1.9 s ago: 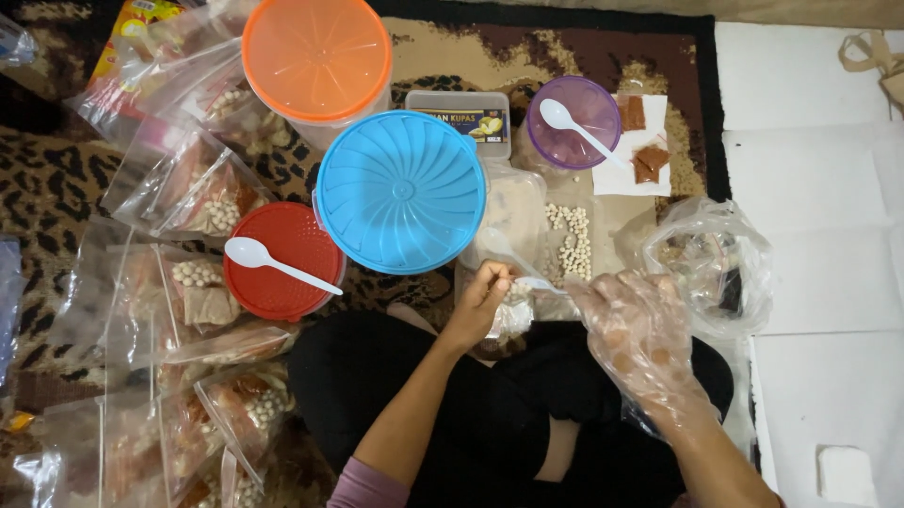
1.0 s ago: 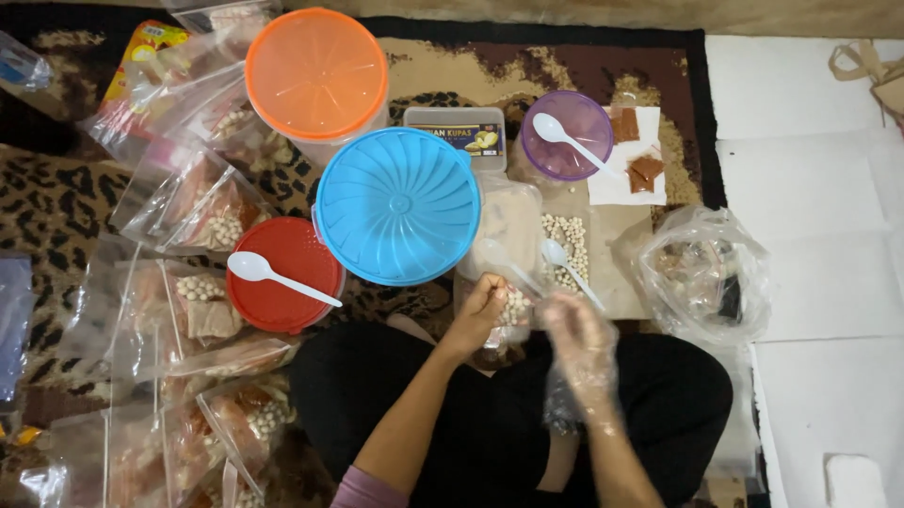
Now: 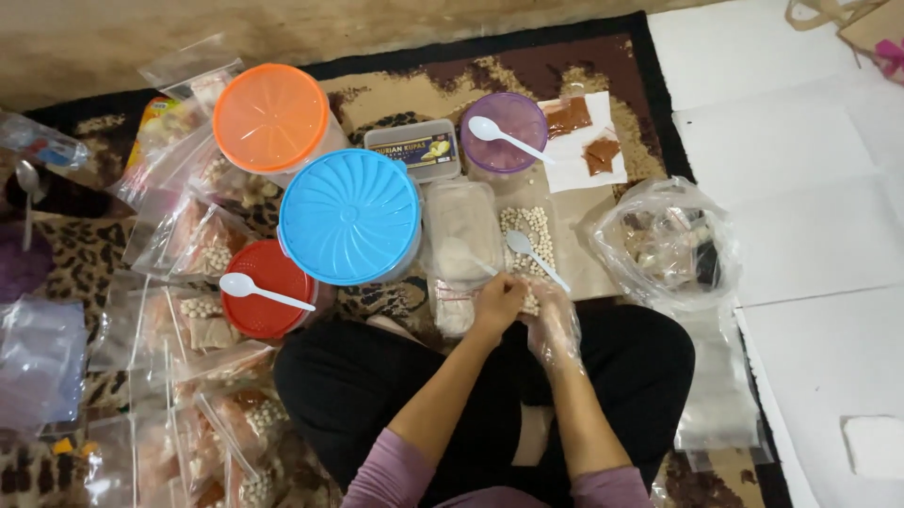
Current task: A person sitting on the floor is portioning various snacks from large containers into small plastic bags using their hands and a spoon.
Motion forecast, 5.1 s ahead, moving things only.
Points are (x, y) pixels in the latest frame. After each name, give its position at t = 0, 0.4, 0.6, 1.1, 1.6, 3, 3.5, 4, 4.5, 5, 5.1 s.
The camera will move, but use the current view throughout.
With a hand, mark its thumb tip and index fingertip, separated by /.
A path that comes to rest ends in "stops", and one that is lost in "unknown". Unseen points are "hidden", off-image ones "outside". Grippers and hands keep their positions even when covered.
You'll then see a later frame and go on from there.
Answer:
small zip bag of white round snacks: (528, 299) (529, 301) (531, 298) (517, 328) (479, 387) (462, 415) (460, 423) (461, 435) (455, 441) stops
left hand: (525, 286)/(522, 288) (532, 284)/(524, 293) (529, 278)/(523, 286) (530, 345)/(520, 327) (491, 393)/(479, 381) (460, 390)/(462, 386) (467, 397)/(464, 389) (460, 409)/(458, 398) (446, 409)/(447, 404) (452, 418)/(452, 417) (450, 414)/(448, 412)
right hand: (508, 276)/(511, 273) (527, 281)/(522, 285) (535, 282)/(529, 285) (529, 321)/(532, 327) (486, 373)/(490, 381) (464, 396)/(471, 385) (465, 399)/(468, 391) (471, 399)/(472, 395) (461, 411)/(464, 403) (455, 421)/(457, 427) (461, 422)/(463, 422)

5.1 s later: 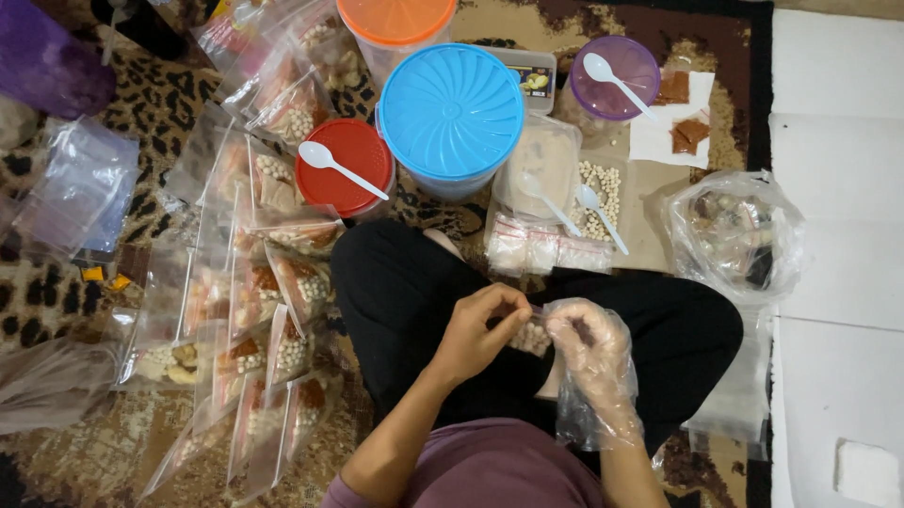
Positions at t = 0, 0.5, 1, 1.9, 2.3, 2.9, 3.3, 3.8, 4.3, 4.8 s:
small zip bag of white round snacks: (531, 333) (523, 336) (518, 319) (518, 317) (526, 314) (455, 168) (435, 129) stops
clear rectangular container lid: (540, 168) (540, 168) (540, 168) (540, 168) (540, 168) (540, 168) (540, 168) (542, 167) (606, 178) (608, 194)
left hand: (529, 313)/(527, 311) (532, 302)/(536, 316) (532, 337)/(524, 319) (526, 341)/(524, 315) (516, 327)/(529, 296) (455, 164)/(450, 158) (419, 137)/(409, 118) (499, 221)/(496, 210) (505, 205)/(505, 198) (499, 226)/(506, 218)
right hand: (546, 319)/(546, 321) (539, 322)/(540, 331) (533, 324)/(533, 303) (531, 310)/(527, 302) (550, 306)/(546, 294) (565, 302)/(560, 291) (580, 302)/(572, 291) (585, 208)/(597, 192) (649, 218)/(653, 207) (632, 226)/(638, 233)

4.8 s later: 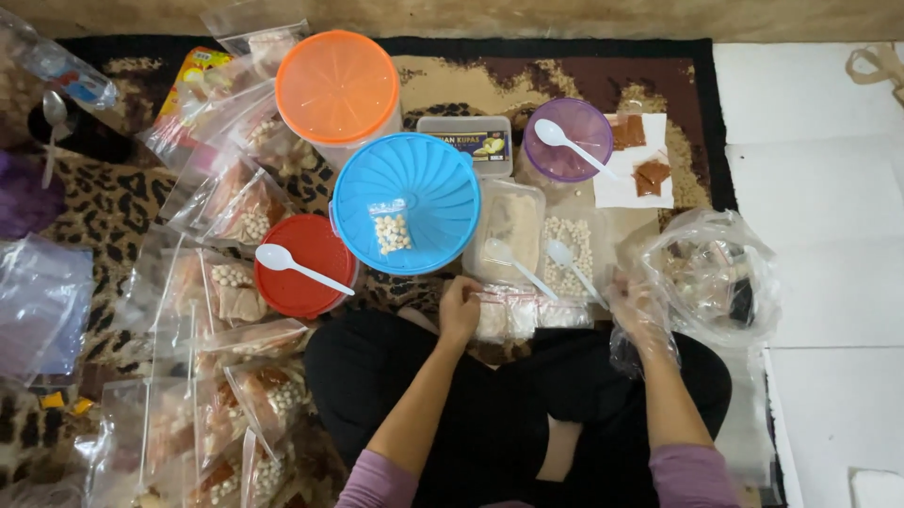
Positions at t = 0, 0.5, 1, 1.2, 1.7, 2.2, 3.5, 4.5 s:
small clear zip bag: hidden hidden hidden (519, 315) (532, 327) (537, 341) (530, 331) (532, 334)
left hand: (473, 298)/(479, 290) (518, 330)/(520, 315) (517, 321)/(519, 312) (524, 313)/(519, 318) (525, 325)/(525, 318) (532, 339)/(534, 334) (525, 326)/(526, 321) (528, 331)/(529, 324)
right hand: (606, 285)/(613, 289) (551, 332)/(557, 329) (560, 327)/(560, 324) (561, 326)/(560, 324) (541, 342)/(548, 333) (551, 340)/(553, 344) (528, 334)/(532, 331) (534, 332)/(530, 337)

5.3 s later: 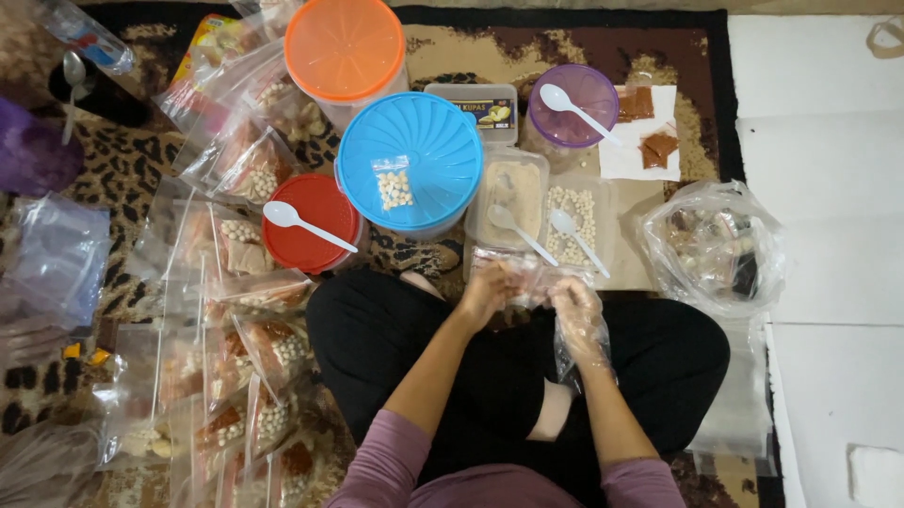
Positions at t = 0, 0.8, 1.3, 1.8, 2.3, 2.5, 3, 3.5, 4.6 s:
small clear zip bag: (528, 286) (521, 284) (531, 321) (536, 348) (537, 352) (538, 353) (532, 355) (522, 369) (520, 329)
left hand: (512, 271)/(510, 271) (487, 269)/(490, 272) (504, 337)/(512, 329) (521, 363)/(532, 354) (529, 372)/(532, 367) (528, 373)/(531, 372) (540, 374)/(542, 372) (523, 387)/(527, 382) (530, 355)/(537, 316)
right hand: (552, 286)/(550, 291) (545, 296)/(548, 291) (541, 330)/(554, 336) (555, 388)/(542, 372) (555, 391)/(544, 377) (555, 391)/(546, 379) (538, 385)/(544, 369) (537, 369)/(543, 380) (533, 329)/(550, 322)

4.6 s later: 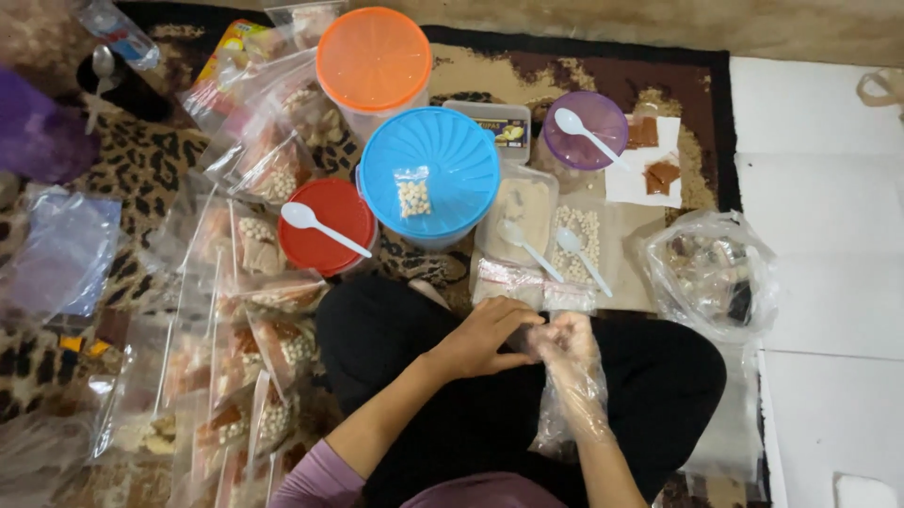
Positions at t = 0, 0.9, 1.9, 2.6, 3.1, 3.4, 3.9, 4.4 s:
white plastic spoon: (528, 248) (528, 248) (528, 248) (529, 226) (519, 215) (532, 247) (545, 244) (564, 244)
clear rectangular container lid: (585, 243) (585, 243) (596, 238) (579, 222) stops
small clear zip bag: (525, 336) (499, 268) (489, 258) (485, 257) (482, 255) (484, 258) (486, 254) (497, 249)
left hand: (534, 361)/(543, 324) (481, 253)/(493, 250) (479, 245)/(493, 244) (480, 245)/(489, 243) (482, 244)/(484, 245) (487, 247)/(486, 242) (501, 249)/(489, 238) (519, 252)/(504, 227)
right hand: (537, 336)/(554, 330) (505, 268)/(510, 250) (609, 288)/(613, 291) (569, 225)/(577, 221) (527, 219)/(525, 209) (527, 236)/(517, 213) (567, 232)/(554, 232) (612, 240)/(593, 237)

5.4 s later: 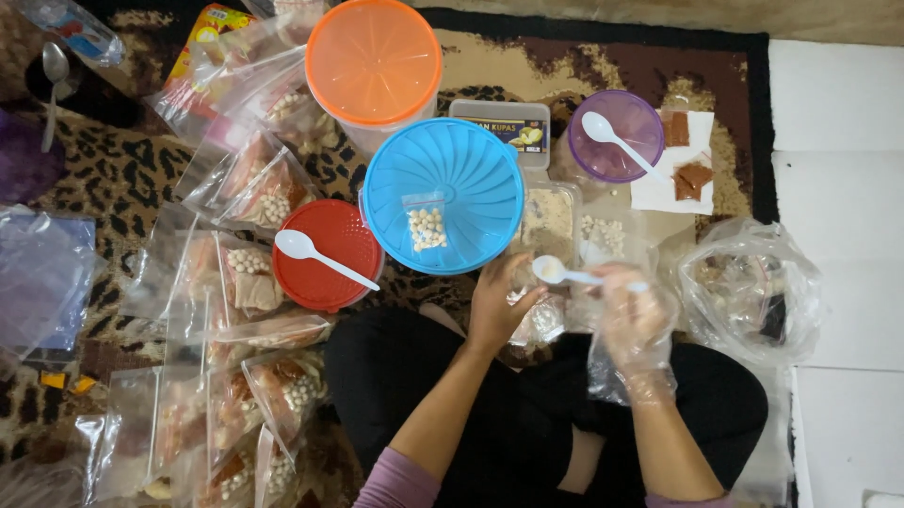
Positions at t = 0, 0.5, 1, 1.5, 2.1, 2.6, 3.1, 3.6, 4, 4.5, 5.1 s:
white plastic spoon: (579, 277) (563, 259) (590, 257) (578, 266) (556, 280) (602, 242) (567, 259) (601, 258) (558, 269) (595, 245) (550, 229)
small clear zip bag: (523, 282) (512, 267) (521, 276) (526, 284) (527, 285) (519, 275) stops
left hand: (547, 289)/(529, 254) (513, 265)/(514, 244) (543, 284)/(525, 251) (548, 291)/(534, 258) (552, 291)/(530, 254) (542, 284)/(520, 250) stops
right hand: (606, 275)/(589, 271) (593, 248)/(579, 249) (647, 258)/(622, 256) (613, 255)/(591, 261) (560, 272)/(553, 274) (657, 238)/(636, 241) (596, 249)/(585, 250) (658, 256)/(637, 256) (567, 258)/(558, 261) (651, 245)/(628, 244) (555, 253)/(550, 239)

